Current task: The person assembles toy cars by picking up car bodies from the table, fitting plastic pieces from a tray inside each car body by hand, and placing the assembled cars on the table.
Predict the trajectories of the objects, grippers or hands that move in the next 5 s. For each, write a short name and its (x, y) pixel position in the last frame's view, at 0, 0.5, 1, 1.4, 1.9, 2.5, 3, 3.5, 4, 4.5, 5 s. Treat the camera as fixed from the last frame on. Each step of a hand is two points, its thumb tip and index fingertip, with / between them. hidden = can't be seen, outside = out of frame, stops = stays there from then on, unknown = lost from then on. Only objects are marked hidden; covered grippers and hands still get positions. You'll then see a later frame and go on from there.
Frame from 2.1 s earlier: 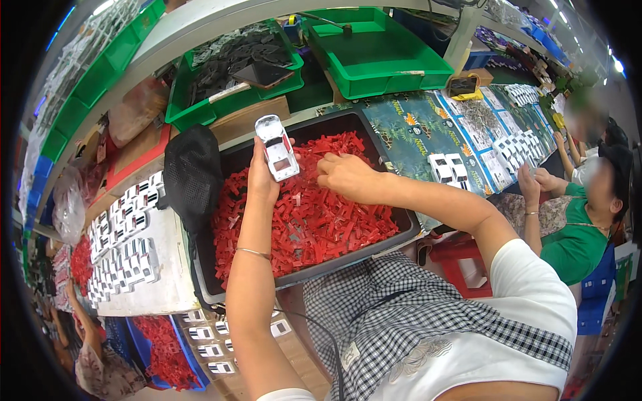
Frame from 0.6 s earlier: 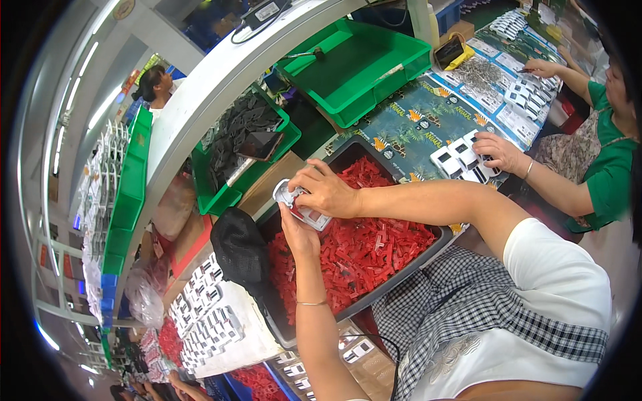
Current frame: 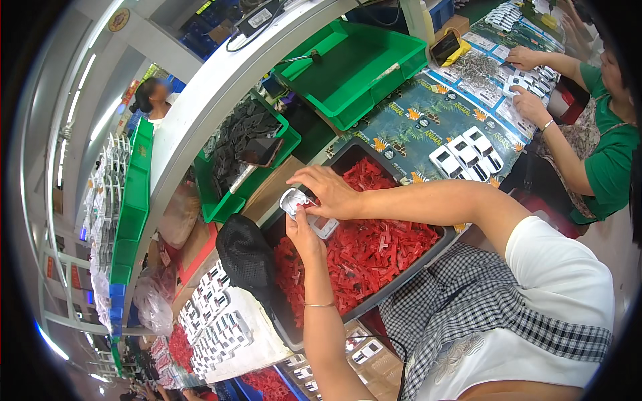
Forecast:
white toy car body: (309, 214) (314, 217) (311, 217) (237, 310) (244, 314) (241, 325) stops
white toy car body: hidden hidden hidden (450, 176) (457, 164) (450, 132) (335, 217) (288, 211) (305, 208) (310, 210) (312, 206)
small red plastic piece: (306, 206) (278, 246) (255, 281) (239, 304) hidden hidden hidden hidden hidden hidden hidden
left hand: (298, 207)/(299, 198) (305, 210)/(305, 201) (303, 210)/(302, 200) (243, 308)/(232, 305) (253, 313)/(238, 314) (288, 253)/(260, 237) (316, 192)/(336, 188) (267, 210)/(275, 194) (281, 206)/(293, 191) (284, 206)/(297, 191) (299, 200)/(301, 188)
right hand: (307, 208)/(292, 181) (309, 211)/(298, 196) (306, 206)/(298, 192) (438, 174)/(425, 158) (472, 185)/(459, 168) (479, 122)/(471, 117) (386, 216)/(367, 196) (361, 195)/(354, 190) (309, 209)/(303, 206) (313, 207)/(312, 206) (313, 201)/(313, 195)

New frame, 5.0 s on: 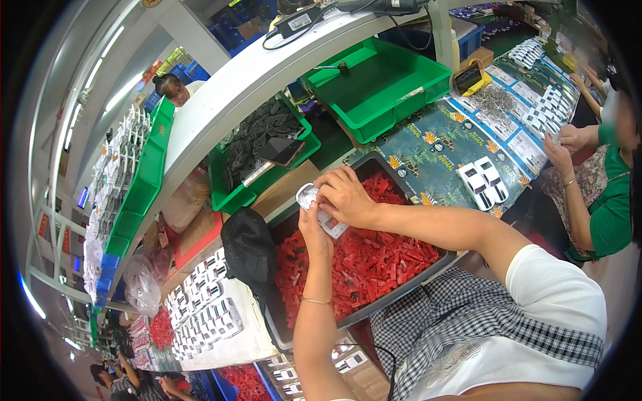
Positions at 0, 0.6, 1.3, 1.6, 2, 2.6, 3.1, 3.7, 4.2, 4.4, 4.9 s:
white toy car body: (322, 211) (325, 215) (312, 222) (237, 282) (232, 310) hidden hidden hidden hidden hidden hidden
white toy car body: hidden hidden (460, 192) (460, 192) (454, 200) (440, 175) (320, 212) (306, 208) (321, 213) stops
small red plastic piece: (318, 204) (315, 209) (310, 216) (238, 279) hidden hidden hidden hidden hidden hidden hidden
left hand: (310, 203)/(313, 192) (319, 206)/(319, 197) (302, 215)/(302, 210) (233, 275)/(220, 269) (241, 312)/(226, 305) (289, 254)/(273, 233) (316, 204)/(322, 203) (290, 199)/(302, 196) (304, 205)/(310, 198) (304, 207)/(313, 202) (300, 205)/(308, 198)
right hand: (324, 206)/(325, 200) (322, 205)/(316, 187) (323, 210)/(321, 193) (408, 200)/(404, 188) (457, 234)/(444, 205) (467, 162)/(447, 161) (360, 217)/(356, 210) (350, 216)/(340, 209) (327, 215)/(320, 201) (326, 224)/(321, 212) (319, 216)/(317, 205)

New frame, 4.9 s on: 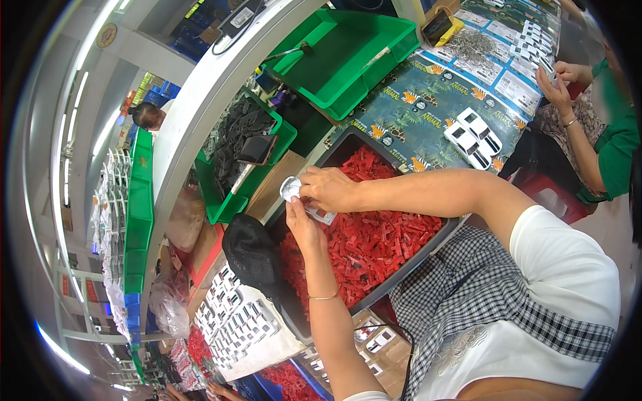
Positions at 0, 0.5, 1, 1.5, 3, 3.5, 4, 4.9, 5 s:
white toy car body: (307, 200) (305, 200) (307, 200) (309, 203) (310, 202) (312, 203) (316, 202) (387, 387) (384, 378)
white toy car body: hidden hidden hidden hidden (462, 138) (462, 138) (462, 138) (452, 129) (458, 128)
left hand: (291, 198)/(298, 188) (286, 199)/(294, 187) (291, 199)/(296, 186) (292, 202)/(299, 192) (298, 197)/(301, 188) (304, 195)/(304, 187) (309, 195)/(308, 189) (382, 381)/(380, 383) (383, 376)/(380, 380)
right hand: (311, 204)/(306, 194) (309, 199)/(311, 194) (308, 198)/(309, 193) (311, 205)/(311, 201) (309, 196)/(302, 188) (307, 195)/(297, 179) (311, 194)/(302, 180) (459, 130)/(453, 117) (461, 133)/(454, 119)

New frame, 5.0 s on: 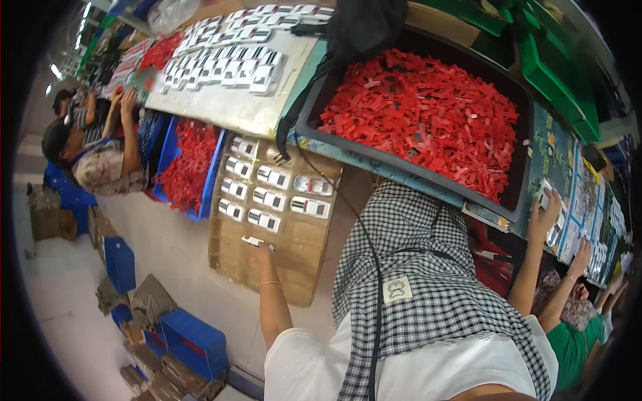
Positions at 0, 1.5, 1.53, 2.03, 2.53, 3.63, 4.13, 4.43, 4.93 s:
white toy car body: (545, 194) (463, 71) (458, 63) (441, 42) (465, 66) (468, 74) (465, 72) (463, 69) (467, 74)
small red plastic piece: hidden hidden hidden (465, 118) (457, 73) hidden hidden hidden (458, 72)
left hand: (259, 240)/(252, 240) (450, 67)/(453, 72) (442, 57)/(444, 65) (429, 43)/(432, 39) (445, 50)/(455, 59) (450, 59)/(459, 67) (451, 61)/(459, 67) (449, 63)/(457, 64) (452, 68)/(459, 71)
right hand: (538, 197)/(547, 189) (493, 141)/(494, 123) (486, 147)/(484, 129) (471, 123)/(467, 117) (467, 74)/(467, 70) (462, 79)/(462, 73) stops

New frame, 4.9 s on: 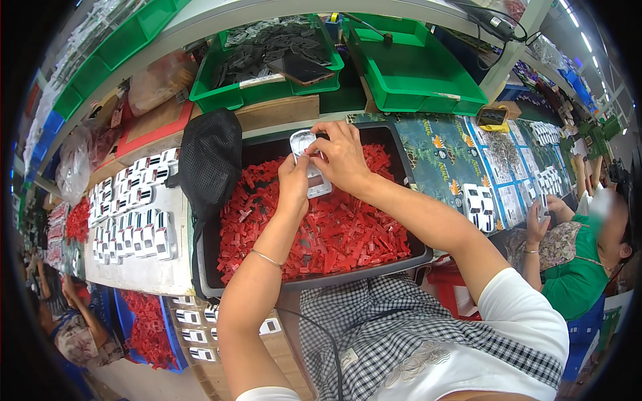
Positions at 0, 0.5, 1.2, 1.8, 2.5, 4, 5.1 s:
white toy car body: (311, 162) (313, 162) (309, 164) (307, 166) (267, 161) (168, 175) (140, 197)
white toy car body: hidden hidden (471, 200) (471, 200) (471, 200) (471, 189) (333, 161)
left hand: (305, 153)/(313, 150) (304, 150)/(315, 151) (309, 153)/(311, 155) (309, 154)/(309, 156) (289, 152)/(290, 147) (189, 191)/(171, 172) (335, 145)/(330, 146)
right hand: (316, 159)/(315, 152) (319, 157)/(316, 147) (313, 152)/(313, 138) (312, 153)/(312, 138) (297, 153)/(299, 134) (488, 204)/(486, 196) (384, 198)/(381, 194)

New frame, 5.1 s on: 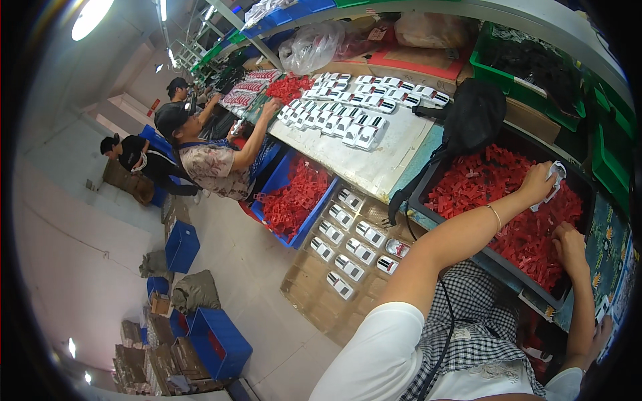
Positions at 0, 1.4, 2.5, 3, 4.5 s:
white toy car body: (549, 184) (542, 171) (536, 171) stops
left hand: (555, 174)/(550, 173) (542, 147)/(547, 154) (524, 142)/(537, 151) (523, 142)/(534, 154) (524, 139)/(536, 149)
right hand: (557, 243)/(558, 238) (548, 170)/(547, 157) (538, 180)/(539, 174) (532, 182)/(534, 174) (536, 175)/(535, 169)

